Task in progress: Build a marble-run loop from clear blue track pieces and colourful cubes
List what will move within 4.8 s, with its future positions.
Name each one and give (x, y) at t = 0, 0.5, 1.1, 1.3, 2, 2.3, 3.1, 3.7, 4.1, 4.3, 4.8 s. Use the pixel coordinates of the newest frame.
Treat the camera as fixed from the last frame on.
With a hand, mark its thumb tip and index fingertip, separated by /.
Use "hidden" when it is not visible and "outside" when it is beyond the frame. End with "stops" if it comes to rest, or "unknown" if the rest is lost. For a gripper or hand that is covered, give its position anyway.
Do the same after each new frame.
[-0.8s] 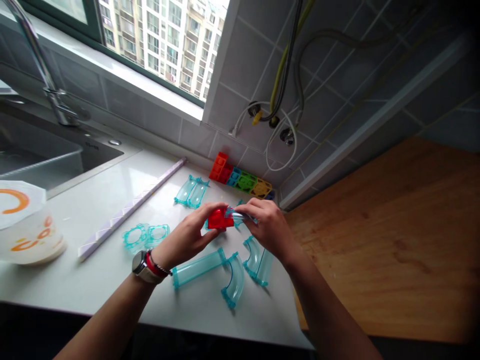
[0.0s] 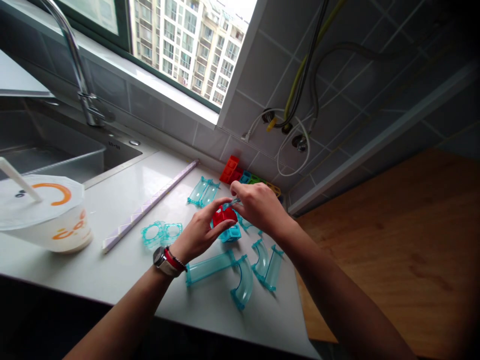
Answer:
clear blue track assembly with red and blue cubes: (225, 217) (216, 208) (210, 205) (211, 206) (224, 213) (223, 211) (227, 216) (223, 212) (223, 211) (223, 210) (211, 204)
clear blue curved track piece: (244, 283) (244, 283) (243, 284) (258, 278) (259, 241) (271, 228) (255, 201) (255, 210) (262, 205) (254, 210) (244, 269)
left hand: (234, 222)/(232, 202) (221, 207)/(216, 192) (215, 201)/(208, 189) (216, 203)/(210, 190) (230, 218)/(222, 198) (231, 218)/(222, 197) (234, 222)/(227, 202) (231, 218)/(223, 199) (227, 213)/(219, 196) (227, 213)/(219, 196) (213, 202)/(203, 189)
right hand: (234, 201)/(233, 196) (259, 244)/(256, 241) (255, 295)/(245, 300) (261, 286)/(258, 284) (268, 231)/(266, 233) (283, 224)/(282, 217) (268, 202)/(290, 177) (266, 208)/(266, 204) (271, 212)/(277, 206) (261, 216)/(279, 197) (258, 265)/(262, 266)

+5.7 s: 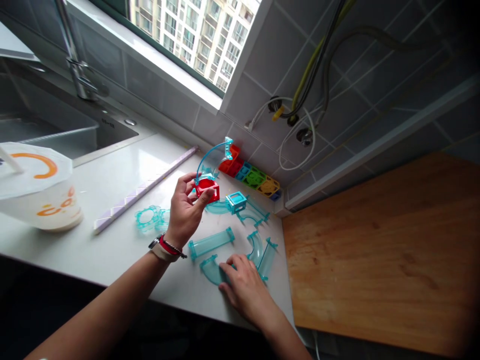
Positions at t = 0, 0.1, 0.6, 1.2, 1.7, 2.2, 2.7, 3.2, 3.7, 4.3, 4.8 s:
clear blue track assembly with red and blue cubes: (208, 190) (208, 190) (215, 198) (216, 201) (217, 202) (218, 199) (223, 215) (220, 227) (220, 225) (218, 217) (217, 217)
clear blue curved track piece: (215, 273) (215, 272) (262, 200) (245, 186) (240, 181) (238, 178) (242, 183) (239, 204) (242, 206) (232, 198) (230, 198)
left hand: (214, 191)/(201, 175) (215, 192)/(202, 176) (223, 205)/(213, 181) (223, 206)/(221, 186) (225, 208)/(223, 188) (223, 203)/(220, 187) (226, 199)/(227, 196) (244, 206)/(238, 205) (243, 206)/(241, 204) (233, 194)/(233, 198) (231, 193)/(231, 197)
right hand: (224, 286)/(217, 268) (225, 286)/(218, 268) (263, 206)/(262, 197) (242, 187)/(243, 186) (238, 189)/(238, 187) (243, 188)/(241, 182) (250, 181)/(252, 177) (245, 202)/(244, 203) (266, 199)/(249, 205) (249, 155)/(250, 157) (228, 153)/(233, 149)

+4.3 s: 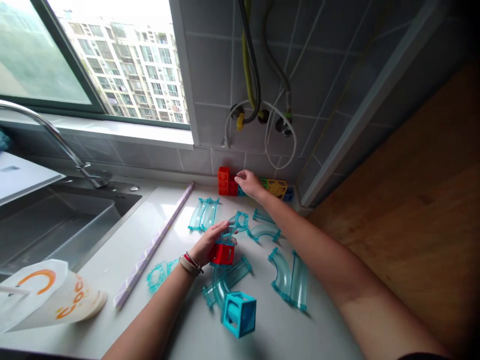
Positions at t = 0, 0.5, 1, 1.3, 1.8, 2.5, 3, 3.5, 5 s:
clear blue track assembly with red and blue cubes: (223, 252) (222, 253) (226, 254) (225, 254) (222, 255) (224, 260) (224, 259) (226, 259) (227, 267)
orange cube: (223, 172) (224, 173) (238, 170) (245, 175) (260, 201) (255, 204) (275, 200) (248, 217) (250, 222)
orange two-cube block: (223, 186) (223, 187) (228, 181) (234, 187) (249, 215) (244, 216) (242, 217) hidden hidden
right hand: (235, 172)/(238, 172) (219, 177)/(223, 171) (234, 168)/(240, 169) (245, 171)/(250, 174) (262, 197)/(263, 199) (257, 199)/(256, 203) (275, 195)/(282, 199) (245, 220)/(254, 217) (242, 213)/(242, 219)

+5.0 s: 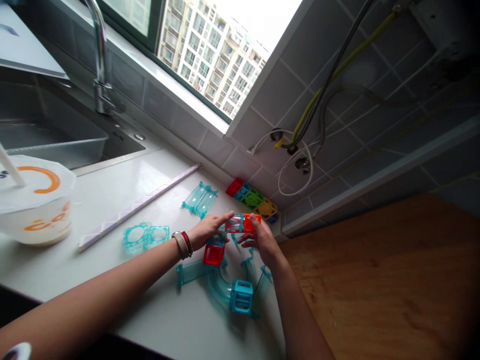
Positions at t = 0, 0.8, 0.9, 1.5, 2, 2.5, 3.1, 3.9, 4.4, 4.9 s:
clear blue track assembly with red and blue cubes: (214, 254) (213, 255) (213, 255) (213, 250) (213, 253) (212, 251) (219, 244) (221, 282) (217, 287) (220, 289)
clear blue curved track piece: (229, 224) (229, 223) (229, 223) (229, 219) (228, 223) (228, 220) (219, 218) (222, 248) (217, 253) (220, 252)
orange cube: (252, 224) (251, 225) (250, 223) (250, 218) (249, 223) (247, 221) (232, 197) (237, 226) (232, 228) (235, 230)
orange two-cube block: hidden hidden hidden hidden hidden hidden (235, 206) (220, 189) (232, 199) (230, 204)
left hand: (235, 212)/(237, 224) (240, 223)/(240, 221) (240, 223)/(241, 221) (237, 219)/(239, 221) (238, 222)/(239, 222) (236, 218)/(236, 222) (217, 199)/(227, 215) (230, 190)/(229, 189) (243, 199)/(239, 199) (223, 205)/(219, 199)
right hand: (252, 214)/(243, 219) (248, 216)/(241, 219) (247, 216)/(241, 219) (245, 215)/(248, 209) (250, 198)/(238, 213) (259, 196)/(244, 207) (223, 294)/(235, 267) (235, 318)/(233, 300) (233, 317)/(229, 299) (239, 318)/(233, 302)

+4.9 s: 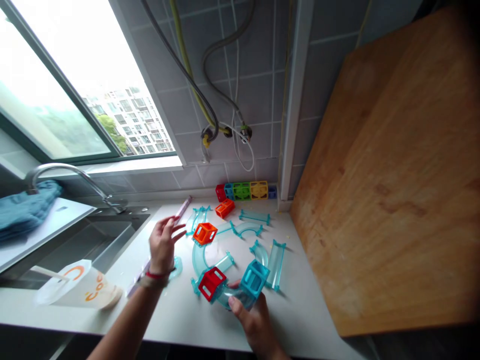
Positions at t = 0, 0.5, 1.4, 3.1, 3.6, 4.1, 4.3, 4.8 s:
clear blue track assembly with red and blue cubes: (211, 283) (187, 304) outside (159, 316) (170, 305) (174, 299) stops
clear blue curved track piece: (198, 257) (174, 274) (101, 352) (174, 278) (179, 273) (186, 269) stops
orange cube: (205, 233) (185, 243) (88, 322) (200, 264) (202, 260) (208, 254) stops
left hand: (179, 223)/(179, 220) (174, 317)/(176, 303) outside/(106, 353) (154, 301)/(160, 284) (165, 297)/(166, 283) (169, 297)/(168, 278) (158, 299)/(159, 286) (153, 312)/(155, 329)
right hand: (233, 299)/(236, 288) (204, 327)/(208, 309) (201, 313)/(197, 301) (224, 306)/(217, 293) (224, 302)/(218, 296) (225, 302)/(218, 298) (226, 301)/(218, 300) (228, 283)/(224, 284)

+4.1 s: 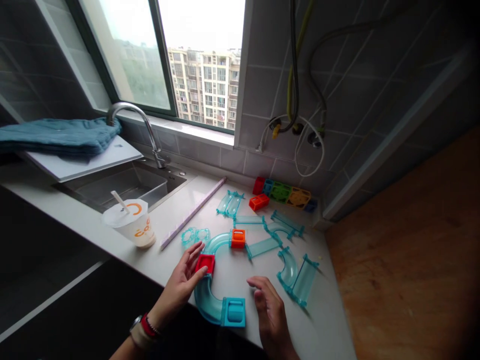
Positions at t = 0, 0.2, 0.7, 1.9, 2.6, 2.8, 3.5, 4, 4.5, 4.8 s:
orange cube: (239, 238) (238, 239) (238, 239) hidden (239, 237) (240, 237) (238, 238) (238, 235) (229, 229) (229, 229)
clear blue square ring connector: (203, 236) (203, 236) (203, 236) (220, 244) (209, 265) (208, 264) (257, 245) (255, 263) (242, 252) (247, 244)
left hand: (205, 263)/(201, 244) (196, 260)/(194, 248) (186, 268)/(183, 284) (194, 272)/(191, 265) (198, 279)/(201, 252) (198, 278)/(201, 252) (203, 263)/(207, 243) (237, 243)/(238, 232) (232, 239)/(231, 226) (230, 238)/(230, 226)
right hand: (258, 292)/(247, 284) (258, 291)/(246, 285) (264, 276)/(255, 274) (208, 240)/(212, 228) (210, 277)/(202, 259) (204, 283)/(198, 248) (252, 241)/(251, 229) (265, 265)/(260, 250) (250, 255)/(251, 244) (251, 245)/(257, 235)

